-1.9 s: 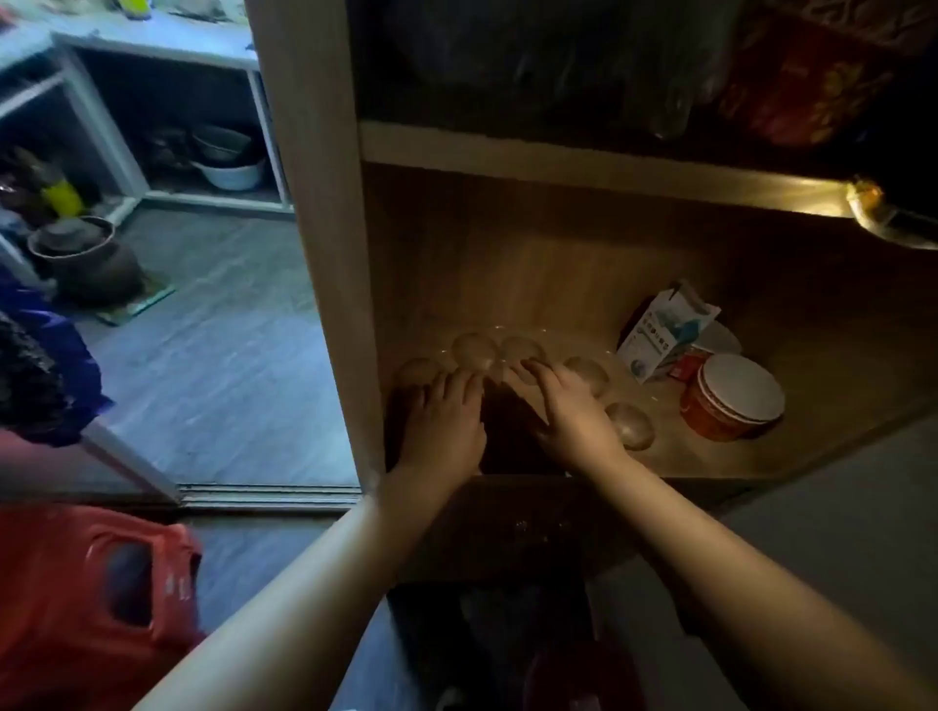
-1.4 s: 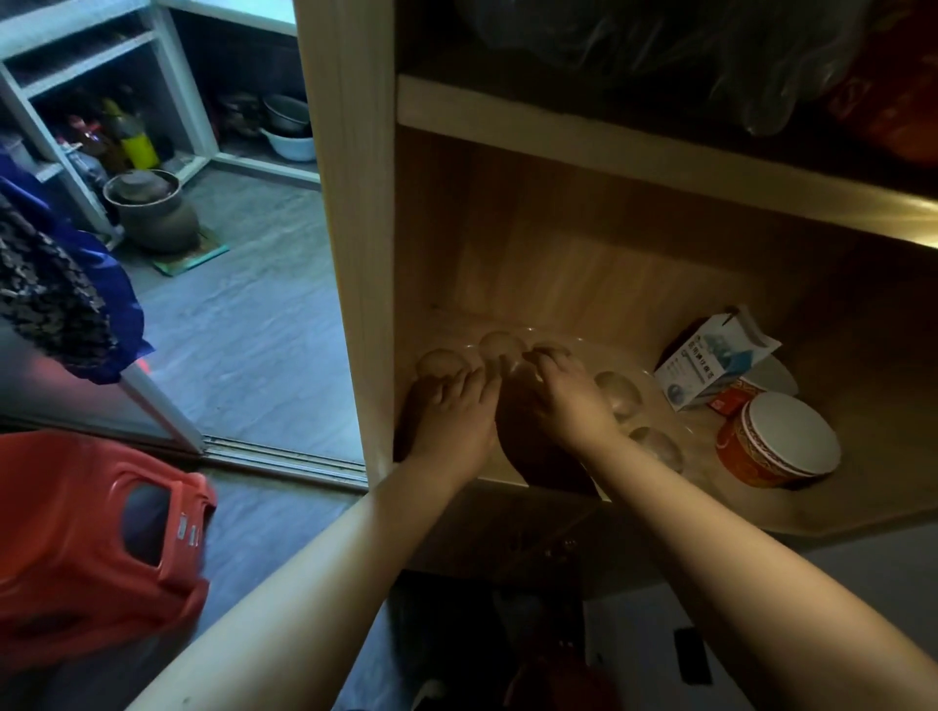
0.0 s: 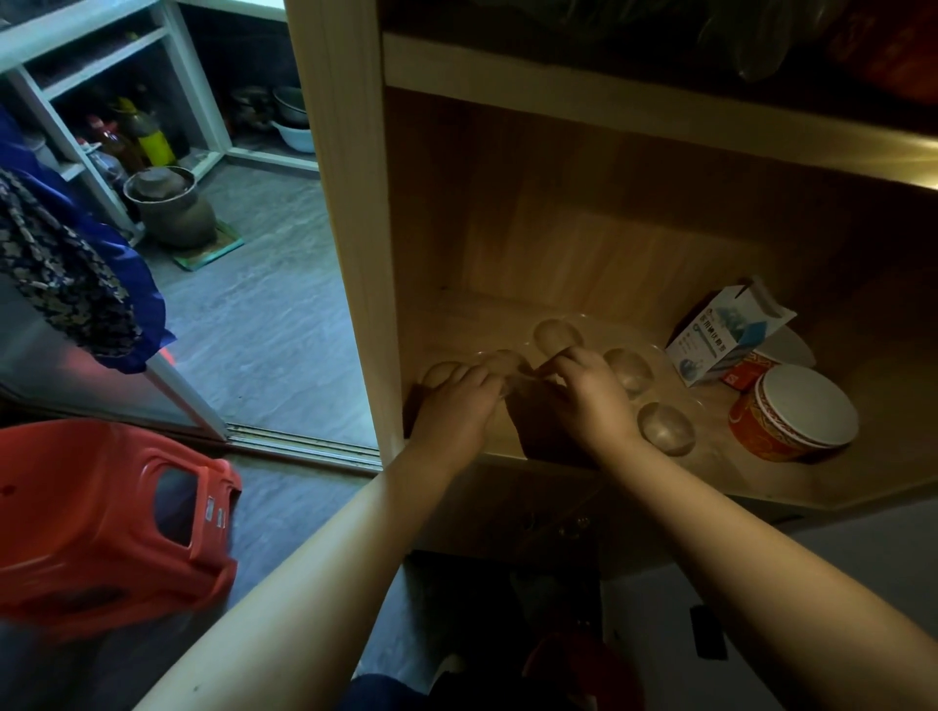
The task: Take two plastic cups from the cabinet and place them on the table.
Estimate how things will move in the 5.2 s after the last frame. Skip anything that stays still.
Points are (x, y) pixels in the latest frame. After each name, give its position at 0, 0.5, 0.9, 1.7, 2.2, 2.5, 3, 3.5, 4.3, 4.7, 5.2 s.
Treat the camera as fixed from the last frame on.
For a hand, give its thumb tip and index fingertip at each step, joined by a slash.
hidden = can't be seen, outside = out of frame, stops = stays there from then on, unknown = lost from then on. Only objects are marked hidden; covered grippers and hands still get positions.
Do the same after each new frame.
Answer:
clear plastic cup: (469, 368) (498, 395) (412, 424) outside hidden hidden hidden hidden hidden outside outside
clear plastic cup: (531, 369) (569, 398) (500, 419) outside hidden hidden hidden hidden outside outside outside
left hand: (489, 397)/(497, 387) (510, 417)/(521, 406) (429, 449)/(434, 446) unknown
right hand: (546, 389)/(540, 371) (581, 411)/(580, 391) (524, 437)/(523, 418) outside unknown

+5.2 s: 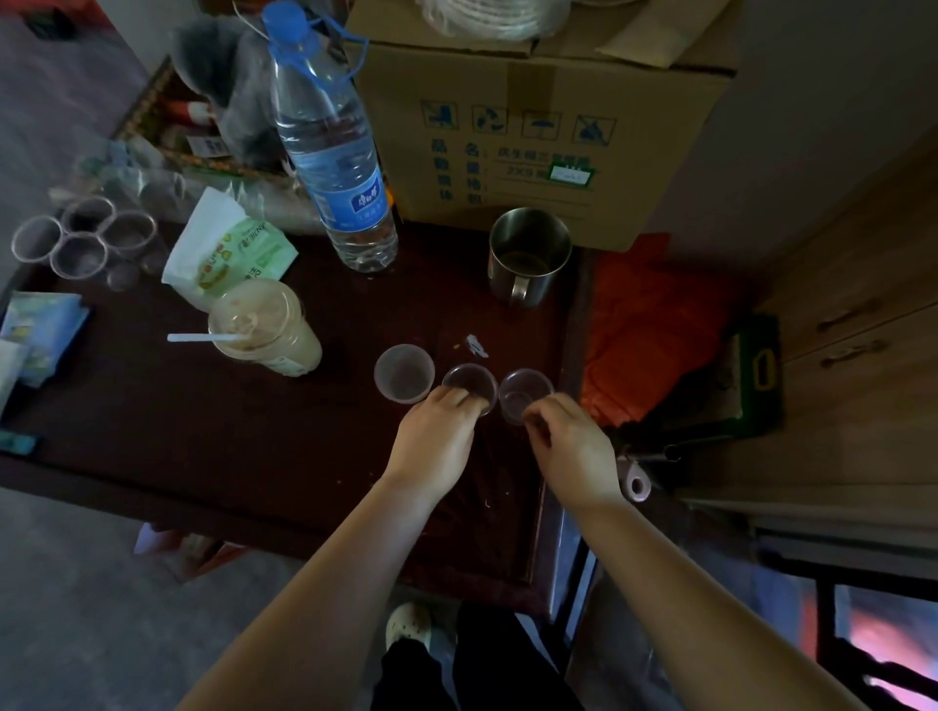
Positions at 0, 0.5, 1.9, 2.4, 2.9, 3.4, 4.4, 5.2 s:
clear plastic cup: (525, 396) (519, 416) hidden hidden hidden hidden hidden hidden

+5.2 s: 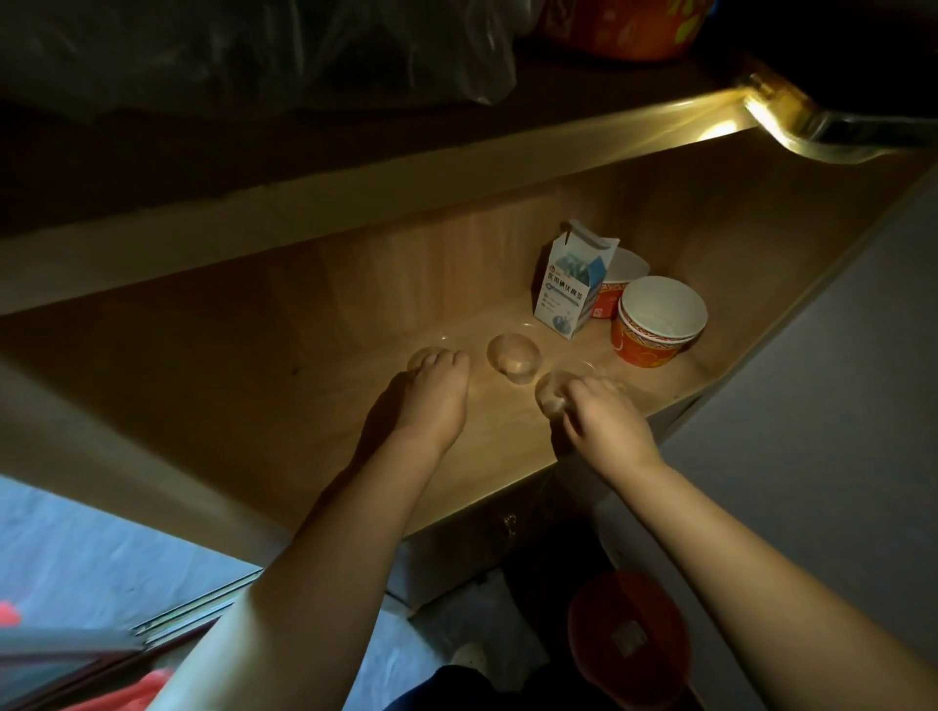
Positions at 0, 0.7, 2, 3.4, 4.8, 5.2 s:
clear plastic cup: (438, 352) (463, 363) hidden hidden hidden hidden
left hand: (454, 378)/(467, 364) (486, 391)/(493, 385) unknown

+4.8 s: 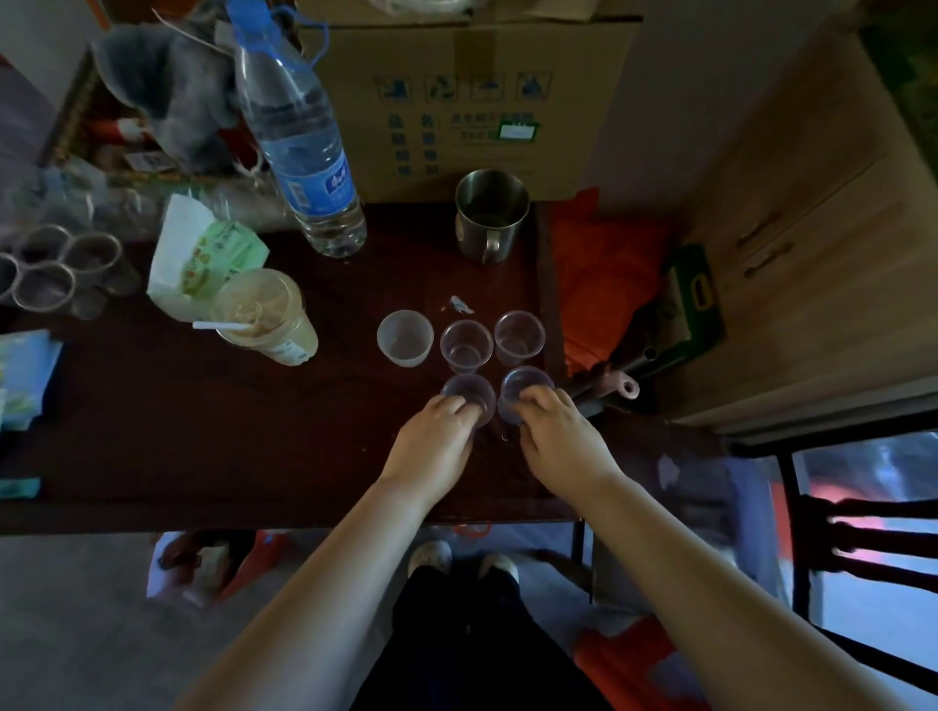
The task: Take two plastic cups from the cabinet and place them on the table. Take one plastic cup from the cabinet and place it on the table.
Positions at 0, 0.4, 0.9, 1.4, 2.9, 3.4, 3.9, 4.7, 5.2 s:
left hand: (467, 433)/(480, 412) (467, 427)/(478, 408) (470, 430)/(481, 404) (503, 459)/(512, 421) unknown
right hand: (526, 426)/(513, 405) (520, 420)/(505, 389) (524, 420)/(511, 387) (563, 458)/(565, 422) unknown

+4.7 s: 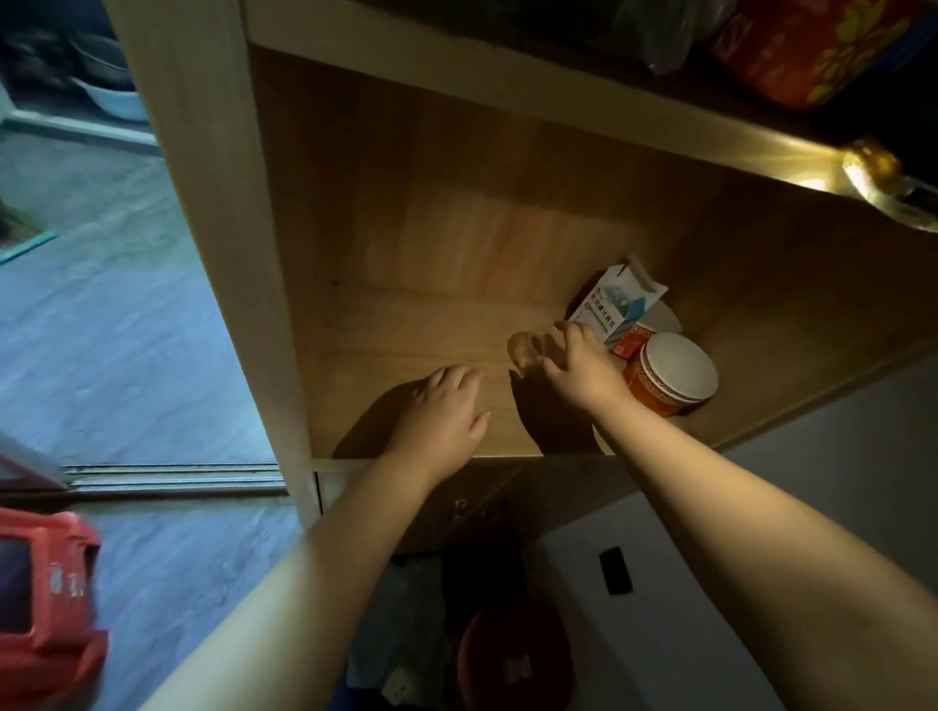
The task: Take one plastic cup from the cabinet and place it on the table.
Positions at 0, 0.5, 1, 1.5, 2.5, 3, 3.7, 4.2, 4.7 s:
clear plastic cup: (536, 347) (544, 350) (539, 369) (513, 400) outside hidden hidden hidden hidden
left hand: (488, 406)/(485, 363) (482, 416)/(483, 385) (485, 409)/(484, 370) (518, 435)/(498, 369) outside unknown
right hand: (539, 357)/(558, 319) (542, 360)/(556, 323) (541, 381)/(554, 332) (532, 425)/(537, 342) unknown

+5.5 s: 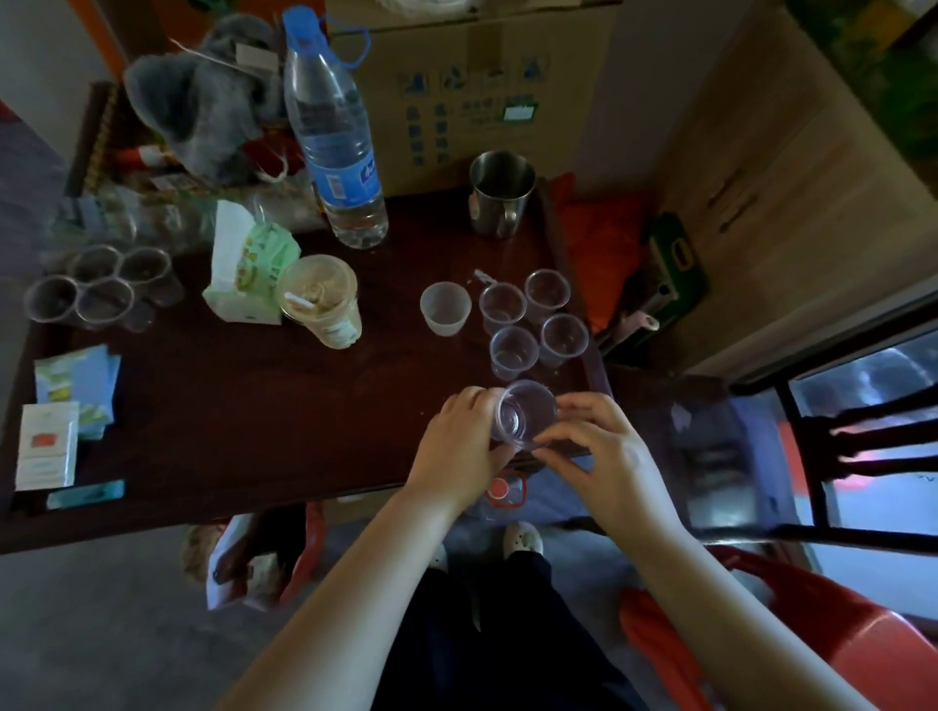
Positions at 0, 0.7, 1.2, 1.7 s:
clear plastic cup: (522, 413) (554, 377) (555, 378) (559, 383)
left hand: (519, 448)/(507, 391) (546, 422)/(535, 361) (549, 427)/(544, 384) (542, 419)/(533, 371)
right hand: (538, 452)/(537, 441) (562, 405)/(566, 394) (564, 406)/(566, 397) (573, 403)/(577, 379)

